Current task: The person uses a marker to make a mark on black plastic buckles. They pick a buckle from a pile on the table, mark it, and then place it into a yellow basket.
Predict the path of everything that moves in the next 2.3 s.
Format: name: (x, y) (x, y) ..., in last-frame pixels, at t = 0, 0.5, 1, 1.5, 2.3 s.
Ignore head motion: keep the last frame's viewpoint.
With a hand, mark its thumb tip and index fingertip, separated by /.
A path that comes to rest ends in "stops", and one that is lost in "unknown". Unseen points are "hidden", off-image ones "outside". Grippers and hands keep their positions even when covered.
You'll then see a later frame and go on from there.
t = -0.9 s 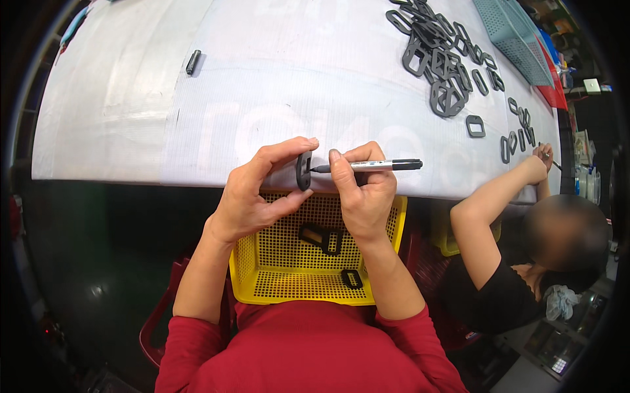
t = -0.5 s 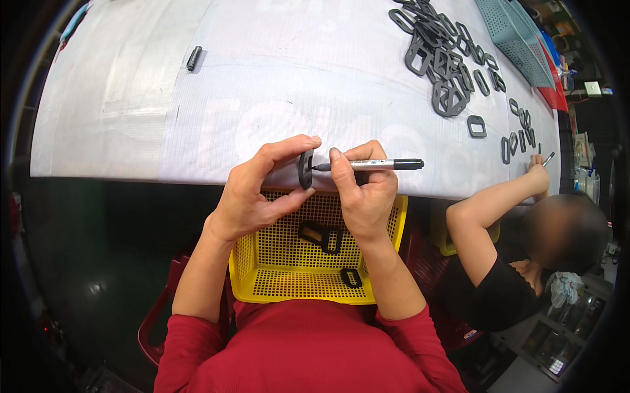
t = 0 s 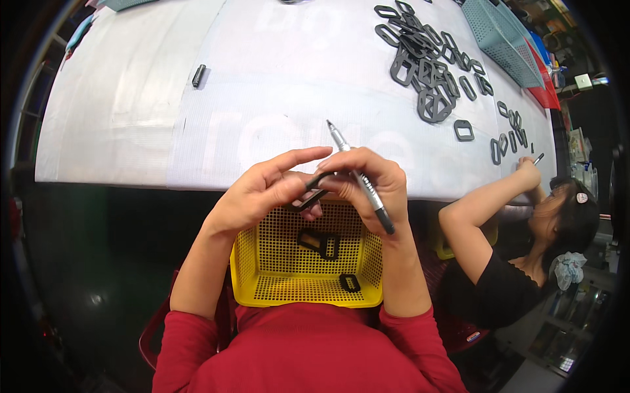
black plastic buckle: (314, 190) (306, 173) (296, 178) (297, 180) (325, 235)
black and white marker pen: (360, 177) (362, 166) (357, 174) (355, 176) (446, 120)
left hand: (305, 197)/(326, 153) (316, 198)/(308, 143) (300, 198)/(298, 158) (300, 199)/(298, 158) (287, 212)/(294, 201)
right hand: (319, 187)/(314, 168) (336, 148)/(327, 134) (327, 158)/(339, 177) (324, 161)/(336, 179) (427, 108)/(444, 102)

